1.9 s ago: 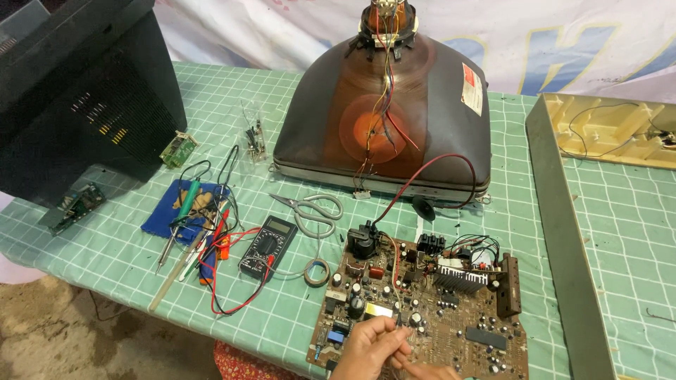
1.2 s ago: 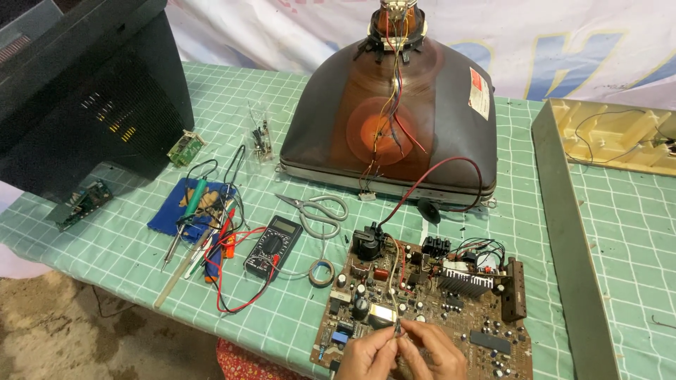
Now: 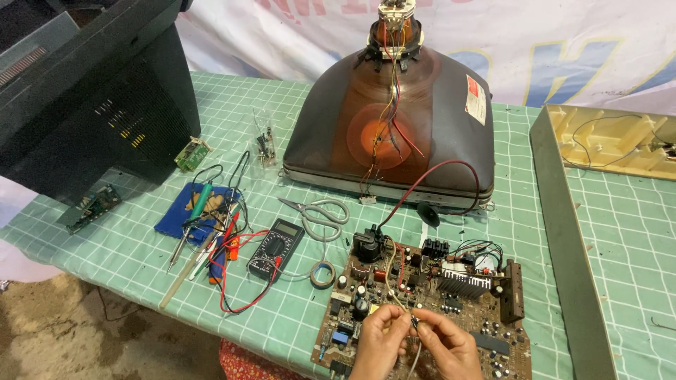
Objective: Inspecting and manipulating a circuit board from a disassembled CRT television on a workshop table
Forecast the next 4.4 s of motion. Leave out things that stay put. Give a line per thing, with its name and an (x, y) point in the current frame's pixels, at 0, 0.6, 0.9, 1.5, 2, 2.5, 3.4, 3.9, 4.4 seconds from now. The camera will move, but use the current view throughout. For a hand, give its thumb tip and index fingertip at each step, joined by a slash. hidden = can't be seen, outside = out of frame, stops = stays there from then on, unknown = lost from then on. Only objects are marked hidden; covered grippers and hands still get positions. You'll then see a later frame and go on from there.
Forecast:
cream insulated wire: (389, 280) (391, 278) (391, 276) (392, 274) (405, 257) stops
grey wire piece: (414, 361) (415, 361) (413, 358) (408, 362) (395, 346) (382, 332) hidden hidden hidden
left hand: (409, 318)/(411, 325) (412, 316)/(410, 326) (410, 313)/(409, 326) (411, 306)/(407, 324) (398, 299)/(414, 308) (426, 360)/(436, 356) outside (401, 371)/outside unknown
right hand: (419, 331)/(414, 310) (417, 327)/(413, 315) (415, 324)/(412, 318) (413, 331)/(414, 328) (426, 348)/(426, 339) (442, 362)/(449, 340) (422, 377)/(417, 365) (425, 355)/(429, 344) (496, 345)/(488, 339)

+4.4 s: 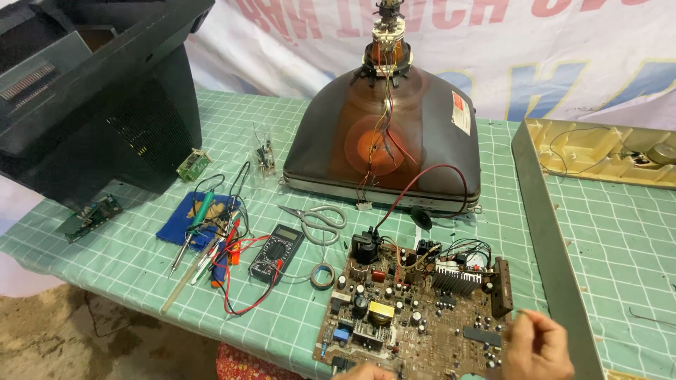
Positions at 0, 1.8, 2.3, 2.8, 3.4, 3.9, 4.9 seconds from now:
right hand: (482, 329)/(475, 325) (431, 331)/(430, 324) unknown

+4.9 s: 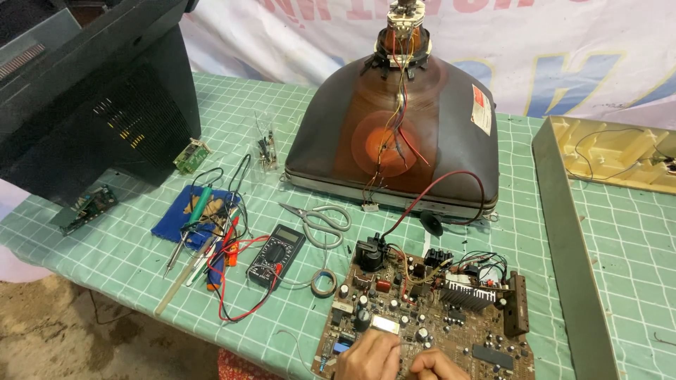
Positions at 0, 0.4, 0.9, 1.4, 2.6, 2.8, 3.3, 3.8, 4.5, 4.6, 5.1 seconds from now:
grey wire piece: (295, 343) (308, 340) (322, 337) (324, 340) (297, 337) (294, 343) (294, 346) (269, 344) (277, 339) (277, 341) (277, 347)
left hand: (394, 344)/(399, 345) (402, 364)/(407, 360) (394, 355)/(393, 357) (394, 353)/(396, 349) (400, 355)/(397, 354) (399, 354)/(398, 357) (402, 355)/(399, 360) (366, 336)/(363, 334) (342, 343)/(341, 337) (342, 346)/(339, 339) (345, 357)/(343, 351)
right hand: (420, 365)/(409, 377) (408, 362)/(417, 344) (404, 363)/(408, 346) (401, 361)/(399, 350) (412, 362)/(408, 351) (412, 361)/(408, 349) (414, 361)/(409, 351) (420, 347)/(420, 332) (420, 353)/(419, 335) (411, 354)/(413, 336) (408, 348)/(410, 347)

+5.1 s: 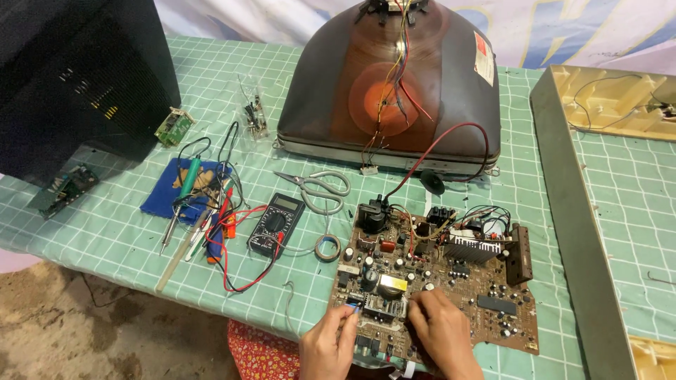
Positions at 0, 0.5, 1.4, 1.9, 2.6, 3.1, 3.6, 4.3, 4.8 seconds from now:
cream insulated wire: (412, 232) (412, 232) (412, 232) (412, 232) (418, 157) (462, 182) (446, 213) stops
grey wire piece: (287, 312) (288, 311) (294, 305) (307, 283) hidden hidden (398, 208) stops
left hand: (355, 317)/(352, 311) (355, 320)/(354, 314) (362, 316)/(362, 314) (368, 288)/(368, 285) (419, 171)/(414, 180) (463, 207)/(451, 193) (419, 268)/(411, 229) (394, 295)/(388, 271) (393, 294)/(389, 274)
right hand: (413, 304)/(415, 303) (453, 317)/(451, 303) (429, 267)/(435, 269) (438, 268)/(439, 275) (427, 266)/(430, 270) (428, 264)/(431, 266) (434, 267)/(437, 278) stops

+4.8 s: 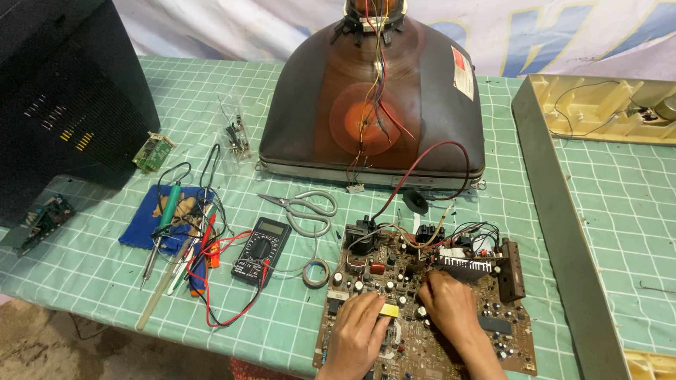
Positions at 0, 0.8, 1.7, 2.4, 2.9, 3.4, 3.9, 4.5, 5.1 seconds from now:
right hand: (428, 284)/(432, 293) (427, 286)/(428, 282) (426, 289)/(437, 295) (429, 299)/(438, 303) (440, 302)/(439, 292) (434, 304)/(439, 304) (444, 299)/(439, 298) (428, 306)/(440, 302) (435, 302)/(445, 306)

